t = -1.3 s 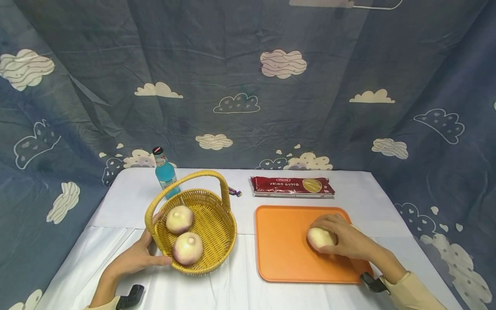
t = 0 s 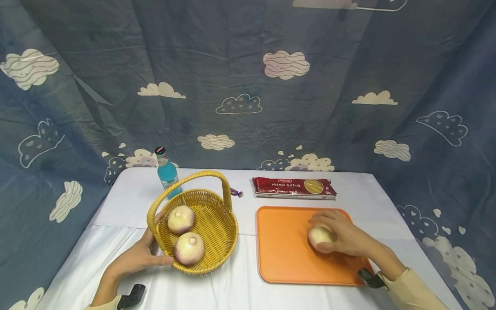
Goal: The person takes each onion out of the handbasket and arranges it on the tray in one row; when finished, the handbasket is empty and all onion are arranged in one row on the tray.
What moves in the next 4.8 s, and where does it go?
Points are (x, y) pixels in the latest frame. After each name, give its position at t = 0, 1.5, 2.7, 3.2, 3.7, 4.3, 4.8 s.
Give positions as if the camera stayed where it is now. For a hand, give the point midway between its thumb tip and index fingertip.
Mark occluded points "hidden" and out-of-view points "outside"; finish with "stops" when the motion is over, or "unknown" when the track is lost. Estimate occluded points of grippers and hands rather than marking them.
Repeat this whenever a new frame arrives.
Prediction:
right hand: (317, 234) (275, 224) (237, 222) (222, 229) (208, 235) (199, 242) (195, 247)

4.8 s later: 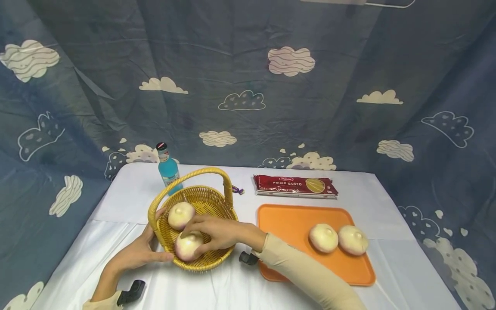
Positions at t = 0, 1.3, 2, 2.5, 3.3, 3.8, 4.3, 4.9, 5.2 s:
pale onion with purple base: (189, 245) (188, 243) (199, 233) (212, 226) (238, 221) (258, 220) (275, 222) (290, 226) (294, 230)
right hand: (196, 244) (193, 243) (204, 233) (217, 227) (242, 223) (264, 220) (279, 223) (293, 225) (297, 228)

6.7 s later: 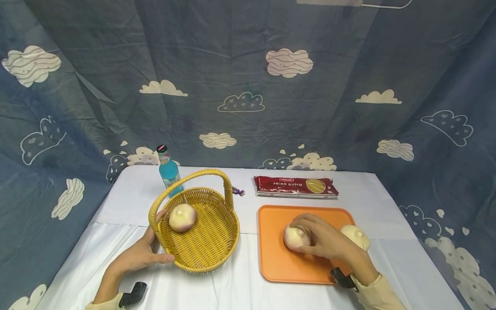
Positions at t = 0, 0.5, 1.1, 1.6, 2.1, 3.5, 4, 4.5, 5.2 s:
right hand: (298, 237) (299, 237) (299, 236) (296, 229) (283, 224) (219, 219) (201, 219) (191, 213) (185, 214)

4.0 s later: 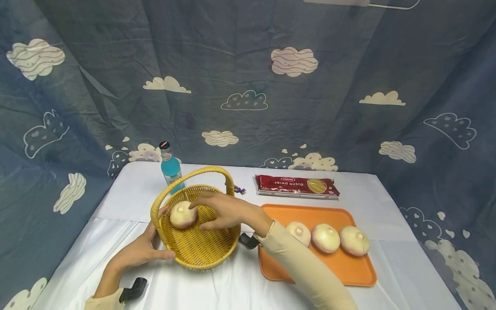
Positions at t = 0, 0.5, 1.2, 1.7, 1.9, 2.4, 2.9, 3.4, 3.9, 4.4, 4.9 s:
pale onion with purple base: (183, 214) (183, 214) (183, 215) (182, 215) (182, 214) (183, 214) (188, 218) (194, 219) (208, 220) (233, 219) (251, 217)
right hand: (202, 216) (192, 210) (186, 211) (186, 215) (187, 215) (188, 214) (193, 217) (200, 219) (214, 220) (239, 219) (258, 219)

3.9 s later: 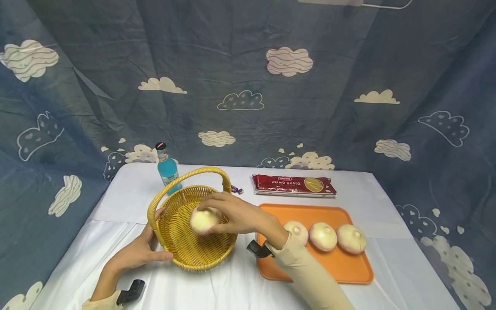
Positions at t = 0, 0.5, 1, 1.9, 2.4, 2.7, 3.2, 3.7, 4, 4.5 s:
pale onion with purple base: (205, 220) (230, 218) (248, 217) (266, 224) (268, 227) (269, 229) (269, 231) (270, 232) stops
right hand: (211, 220) (237, 219) (255, 218) (271, 223) (271, 227) (273, 229) (273, 232) (273, 233) stops

